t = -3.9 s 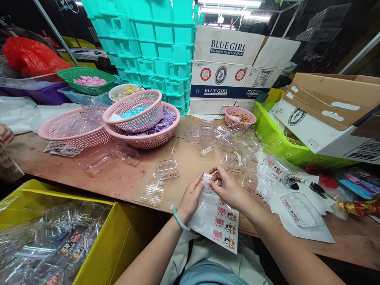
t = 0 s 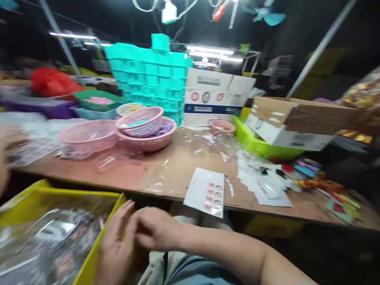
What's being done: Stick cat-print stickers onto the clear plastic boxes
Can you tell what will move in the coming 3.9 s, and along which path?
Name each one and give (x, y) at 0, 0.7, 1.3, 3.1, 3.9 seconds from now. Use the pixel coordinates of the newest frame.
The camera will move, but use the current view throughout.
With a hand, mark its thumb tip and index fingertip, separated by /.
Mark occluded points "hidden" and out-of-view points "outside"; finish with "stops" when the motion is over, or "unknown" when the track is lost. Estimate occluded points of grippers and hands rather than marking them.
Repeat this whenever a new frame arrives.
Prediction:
white cat-print sticker sheet: (205, 192) (205, 192) (205, 192) (205, 192) (212, 167)
clear plastic box: (246, 179) (243, 166) (229, 163) hidden hidden
clear plastic box: (269, 188) (284, 172) (257, 159) hidden hidden
left hand: (134, 221)/(131, 206) (250, 168)/(257, 151) (239, 153)/(230, 151) unknown
right hand: (131, 242)/(125, 226) (281, 169)/(289, 167) (257, 162)/(266, 152) (102, 238)/(99, 217) (231, 181)/(224, 171)

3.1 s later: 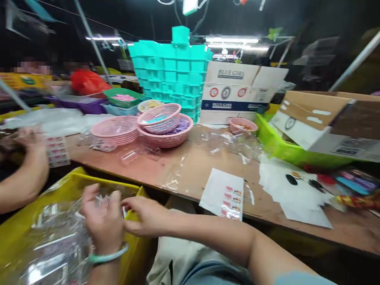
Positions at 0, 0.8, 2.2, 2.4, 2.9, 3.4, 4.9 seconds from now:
white cat-print sticker sheet: (223, 195) (228, 172) (230, 178) stops
clear plastic box: hidden hidden hidden hidden (213, 132) (208, 132) (213, 157)
cat-print sticker: hidden hidden hidden (239, 172) (240, 158) (242, 151) (226, 146)
right hand: (119, 235)/(117, 213) (252, 189)/(244, 177) (255, 186)/(254, 178) (238, 183)/(239, 171) (243, 155)/(238, 157) (239, 151)/(242, 150) (223, 171)/(227, 146)

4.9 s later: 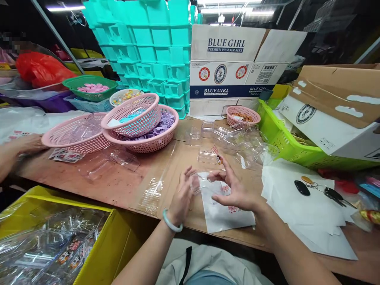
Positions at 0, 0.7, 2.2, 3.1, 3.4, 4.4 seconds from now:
white cat-print sticker sheet: (226, 206) (226, 206) (226, 206) (227, 199) (228, 198) (225, 190)
clear plastic box: (195, 183) (218, 189) (217, 188) (179, 174) stops
cat-print sticker: (217, 157) (227, 193) (219, 193) (182, 178) stops
left hand: (196, 180)/(199, 170) (207, 188)/(206, 179) (212, 191)/(206, 182) (183, 187)/(172, 172) (218, 230)/(216, 244) (225, 213)/(229, 205)
right hand: (212, 196)/(219, 156) (230, 185)/(230, 189) (218, 190)/(219, 194) (232, 240)/(222, 222) (233, 235)/(226, 217) (229, 217)/(226, 208)

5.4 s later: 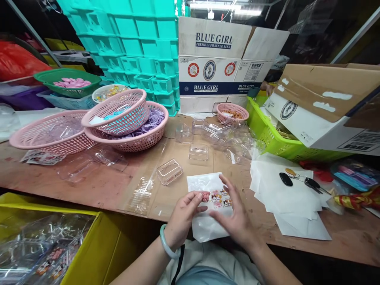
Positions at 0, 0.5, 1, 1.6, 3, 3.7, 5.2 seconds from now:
clear plastic box: (170, 172) (170, 172) (170, 172) (170, 172) (170, 172) (155, 173) (158, 174)
clear plastic box: (199, 153) (197, 150) (204, 188) (208, 184) (212, 187) (163, 154) (163, 154)
clear plastic box: hidden hidden hidden hidden hidden (186, 133) (198, 167)
cat-print sticker: (173, 177) (173, 177) (173, 177) (173, 177) (173, 177) (158, 176) (162, 177)
cat-print sticker: (208, 197) (211, 175) (214, 158) (213, 182) (216, 189) hidden hidden
left hand: (204, 192)/(211, 196) (196, 187)/(198, 184) (200, 186)/(197, 174) (200, 184)/(199, 177) (205, 189)/(201, 180) (153, 179)/(150, 165) (200, 221)/(209, 225)
right hand: (209, 206)/(214, 184) (198, 158)/(199, 141) (219, 186)/(218, 161) (219, 178)/(219, 181) (215, 187)/(223, 167) (174, 143)/(181, 128) (223, 248)/(213, 234)

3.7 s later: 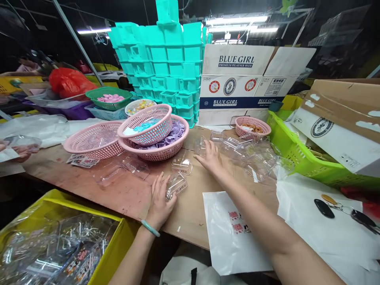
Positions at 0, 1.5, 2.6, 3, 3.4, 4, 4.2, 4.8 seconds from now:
white cat-print sticker sheet: (232, 234) (229, 236) (233, 230) (236, 229) (240, 231) (239, 234) (236, 231) (233, 230)
clear plastic box: (208, 147) (218, 183) stops
left hand: (175, 191)/(173, 176) (227, 247)/(235, 252) (238, 242)/(239, 230) (243, 245)/(243, 232) (240, 249)/(243, 233) (239, 258)/(244, 239) (236, 258)/(243, 237) (240, 237)/(240, 229)
right hand: (195, 156)/(202, 142) outside/(242, 265) (247, 245)/(243, 234) (249, 246)/(246, 234) (260, 231)/(253, 229) (257, 233)/(253, 234) (249, 247)/(245, 238) (244, 248)/(242, 234)

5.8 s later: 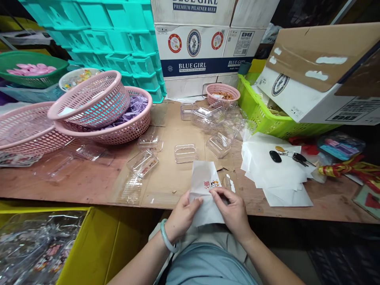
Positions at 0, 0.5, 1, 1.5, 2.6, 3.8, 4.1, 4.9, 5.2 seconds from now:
white cat-print sticker sheet: (205, 192) (210, 214) (210, 214) (210, 214) (210, 214) (209, 211) (212, 207) (203, 189) (199, 188)
clear plastic box: (186, 153) (186, 153) (186, 153) (198, 177) (196, 184) (163, 155) (166, 156) stops
cat-print sticker: (213, 191) (209, 179) (205, 167) (204, 168) (196, 184) (172, 166) (168, 162) stops
left hand: (205, 197)/(208, 190) (195, 198)/(195, 186) (188, 167)/(188, 156) (189, 174)/(192, 168) (187, 176)/(193, 170) (171, 171)/(168, 155) (192, 190)/(183, 176) (201, 185)/(207, 174) (204, 188)/(203, 171)
right hand: (214, 192)/(212, 192) (226, 185)/(225, 177) (211, 168)/(209, 169) (210, 168)/(210, 169) (197, 180)/(200, 186) (217, 192)/(219, 172) (238, 230)/(220, 219) (229, 226)/(217, 207) (211, 196)/(211, 178)

